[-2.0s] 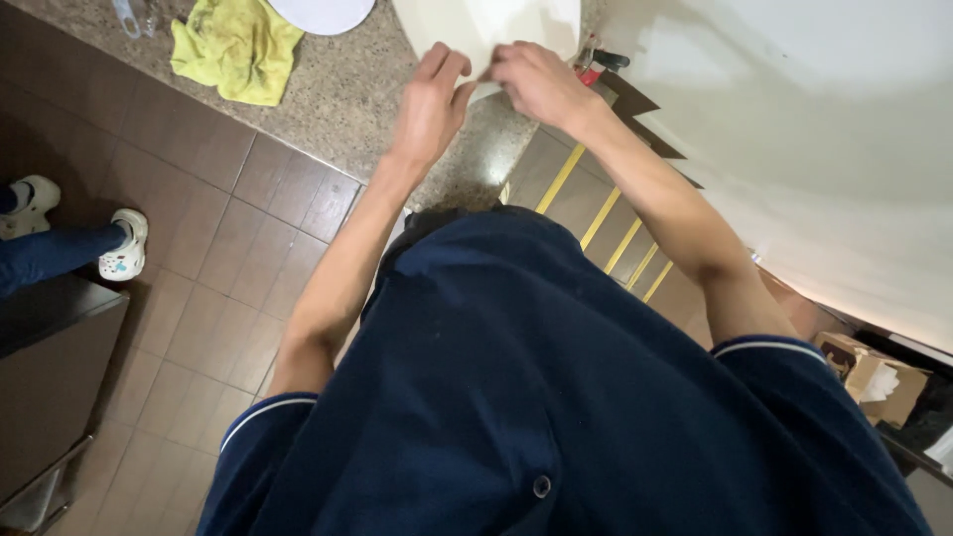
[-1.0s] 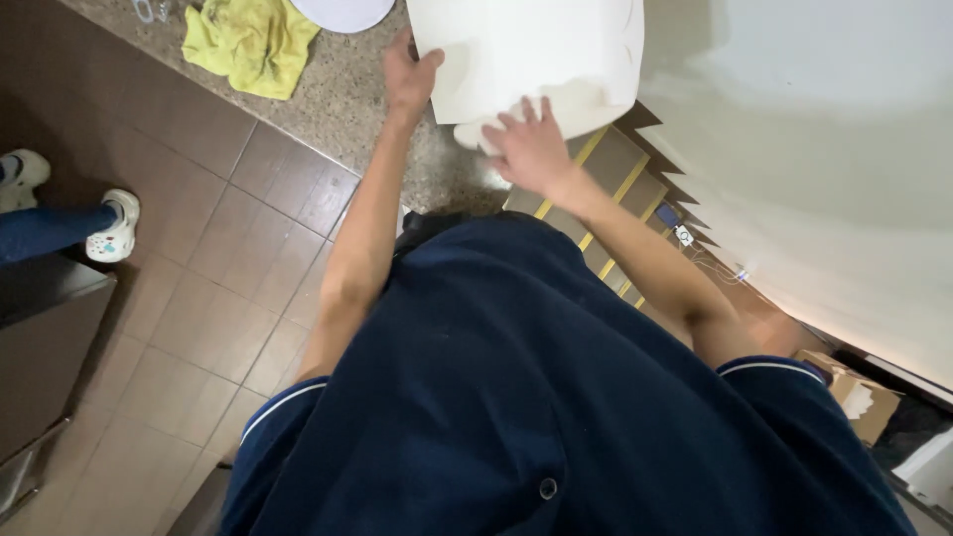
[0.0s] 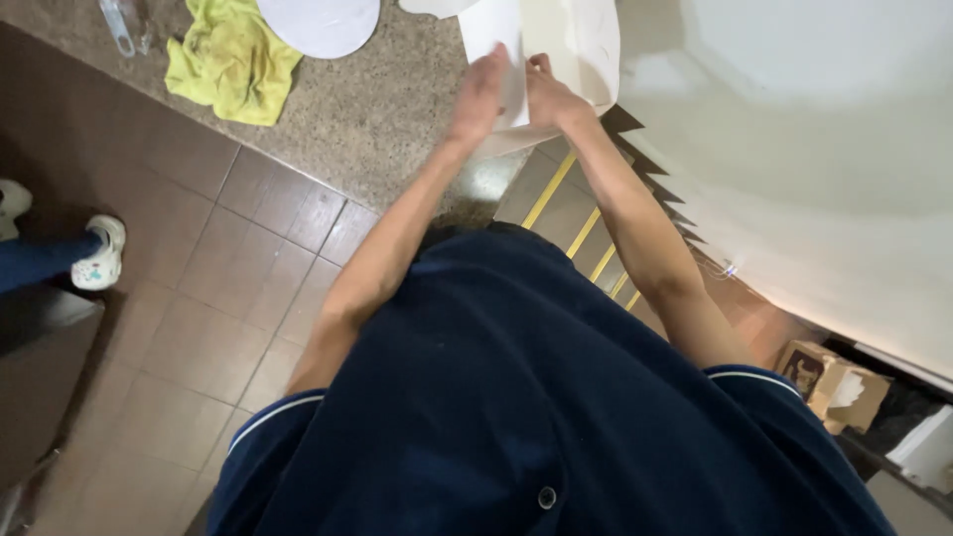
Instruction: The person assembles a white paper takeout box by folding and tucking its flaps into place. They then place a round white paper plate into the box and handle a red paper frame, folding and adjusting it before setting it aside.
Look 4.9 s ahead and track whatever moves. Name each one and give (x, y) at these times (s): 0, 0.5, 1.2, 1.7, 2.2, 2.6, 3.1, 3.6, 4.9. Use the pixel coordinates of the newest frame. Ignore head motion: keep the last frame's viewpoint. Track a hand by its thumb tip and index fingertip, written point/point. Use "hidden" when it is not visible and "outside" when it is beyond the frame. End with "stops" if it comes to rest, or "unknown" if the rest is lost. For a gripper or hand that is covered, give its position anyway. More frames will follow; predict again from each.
white paper takeout box: (545, 57) (543, 52) (553, 58) (553, 53) (588, 113) (561, 173) (542, 192) (544, 192) (535, 161)
left hand: (499, 49)/(511, 70) outside (456, 23)/(465, 24) (471, 15)/(468, 41) (514, 105)/(538, 91) (519, 155)/(531, 138) (509, 162)/(509, 158) (521, 156)/(516, 158) (493, 174)/(500, 166)
right hand: (523, 121)/(508, 85) (456, 57)/(470, 25) (488, 56)/(500, 67) (496, 63)/(498, 75) (574, 74)/(556, 63) (539, 130)/(545, 144) (514, 159)/(540, 164) (518, 160)/(516, 163) (513, 155)/(500, 150)

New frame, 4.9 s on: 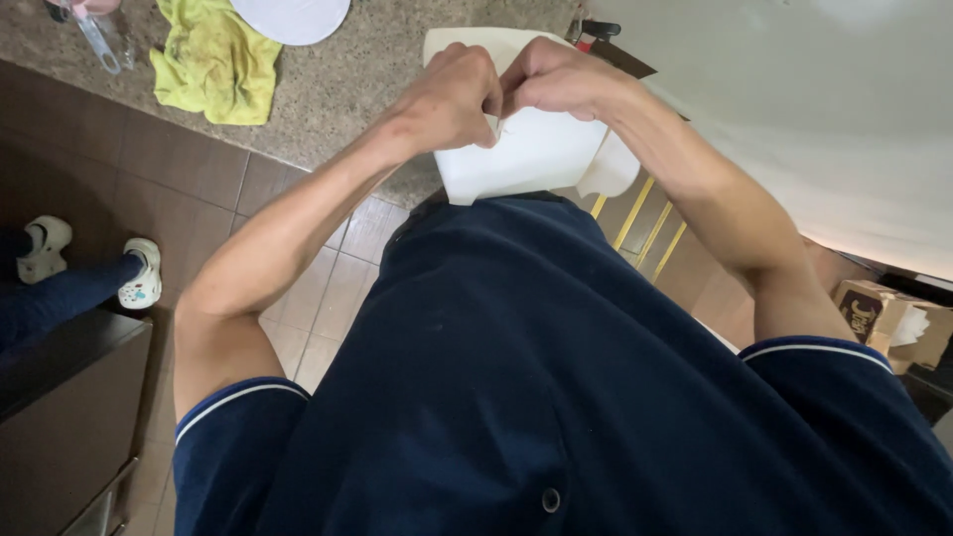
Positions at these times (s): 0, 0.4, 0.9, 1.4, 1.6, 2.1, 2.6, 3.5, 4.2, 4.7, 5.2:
white paper takeout box: (524, 122) (518, 117) (516, 122) (511, 129) (513, 121) (522, 109) (547, 82) (529, 65) (543, 39) (498, 69) (482, 114)
left hand: (480, 142)/(486, 133) (469, 156)/(471, 150) (472, 158)/(476, 148) (481, 140)/(483, 112) (483, 139)/(489, 115) (489, 139)/(494, 119) (500, 95)/(505, 95) (437, 110)/(474, 53) (454, 106)/(487, 59) (474, 69)/(469, 35) (459, 78)/(473, 77)
right hand: (500, 119)/(486, 116) (493, 135)/(513, 154) (490, 128)/(509, 145) (486, 136)/(513, 146) (493, 145)/(512, 140) (498, 135)/(500, 131) (521, 83)/(509, 80) (485, 35)/(471, 38) (522, 86)/(505, 50) (491, 105)/(479, 57) (490, 71)/(481, 90)

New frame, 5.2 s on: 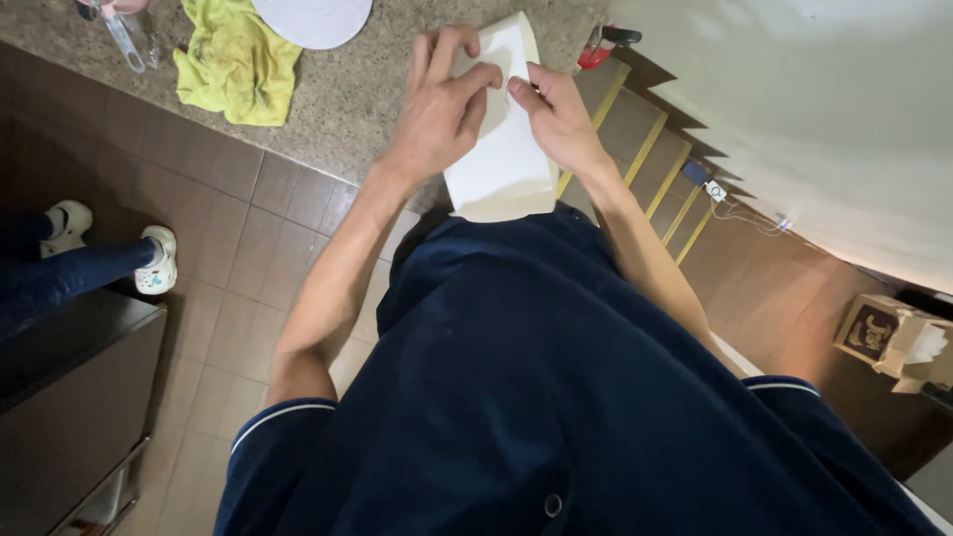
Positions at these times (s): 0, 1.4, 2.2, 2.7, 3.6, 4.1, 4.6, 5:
white paper takeout box: (500, 122) (541, 109) (550, 113) (541, 115) stops
left hand: (480, 87)/(493, 86) (478, 117)/(502, 98) (499, 108)/(483, 84) (499, 111)/(480, 50) (503, 112)/(489, 54) (510, 108)/(497, 54) (510, 114)/(503, 54) (507, 110)/(493, 50)
right hand: (510, 79)/(501, 97) (504, 96)/(507, 116) (515, 122)/(486, 98) (506, 101)/(496, 100) (518, 105)/(516, 113) (515, 111)/(509, 101) (517, 116)/(507, 101) (523, 116)/(506, 84)

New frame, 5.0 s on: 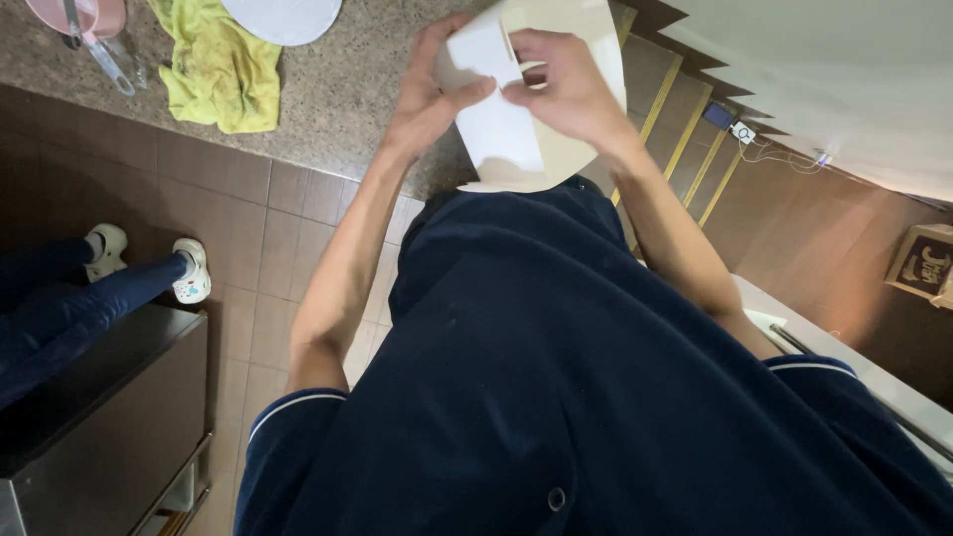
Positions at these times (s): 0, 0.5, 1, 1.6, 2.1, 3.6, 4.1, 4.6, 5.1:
white paper takeout box: (530, 89) outside outside (515, 25) (490, 86) (487, 8) (485, 11) (490, 7) (493, 21)
left hand: (491, 85)/(468, 22) (433, 41)/(446, 17) (458, 32)/(455, 22) (528, 24)/(508, 44) (521, 47)/(473, 69) outside outside unknown
right hand: (508, 89)/(485, 57) (490, 31)/(463, 25) (487, 38)/(473, 24) (568, 44)/outside (542, 70)/(564, 43) outside outside outside outside

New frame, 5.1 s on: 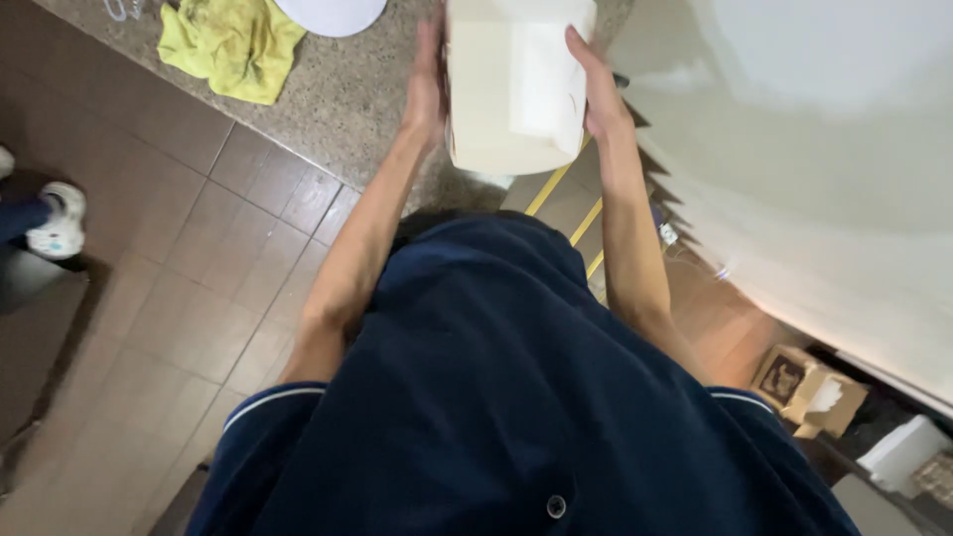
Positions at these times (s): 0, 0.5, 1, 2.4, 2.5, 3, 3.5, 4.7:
white paper takeout box: (517, 82) (531, 111) (538, 129) (517, 103) (506, 100) (551, 68) (545, 67) (544, 62)
left hand: (421, 28)/(445, 3) (490, 60)/(491, 12) (475, 41)/(483, 40) (470, 20)/outside (453, 10)/(451, 6) (454, 43)/(466, 25) (492, 78)/(484, 39) (490, 65)/(484, 71)
right hand: (579, 27)/(554, 20) (618, 61)/(590, 49) (629, 66)/(605, 58) (607, 41)/(606, 24) (604, 99)/(664, 32) (592, 107)/(628, 86) (579, 91)/(605, 56) (530, 64)/(545, 91)

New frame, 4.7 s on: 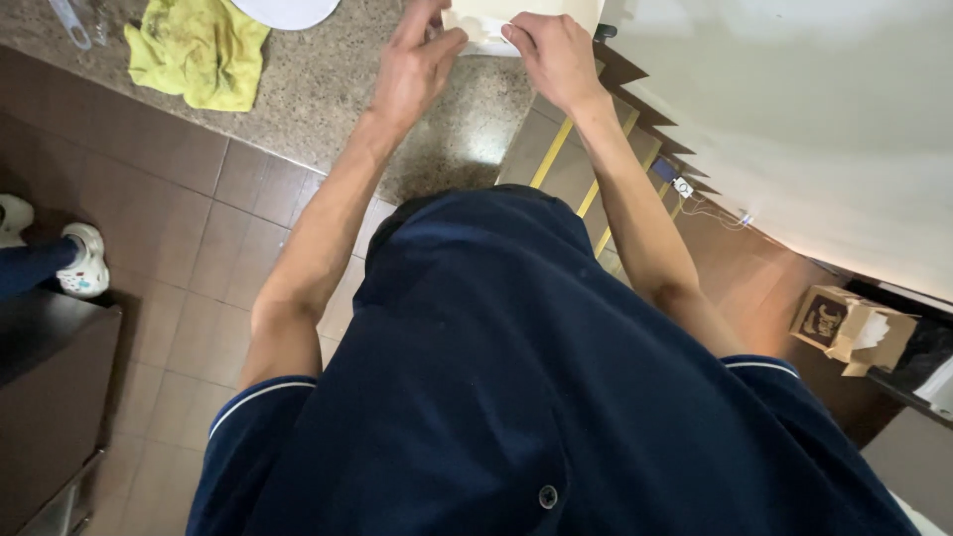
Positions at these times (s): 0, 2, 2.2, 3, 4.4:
white paper takeout box: (518, 21) (470, 42) (257, 31) (223, 124) (506, 26)
round white paper plate: (286, 7) (286, 7) (286, 7) (286, 7) (503, 37)
left hand: (462, 33)/(456, 41) outside outside (7, 83)/outside (458, 44)/outside

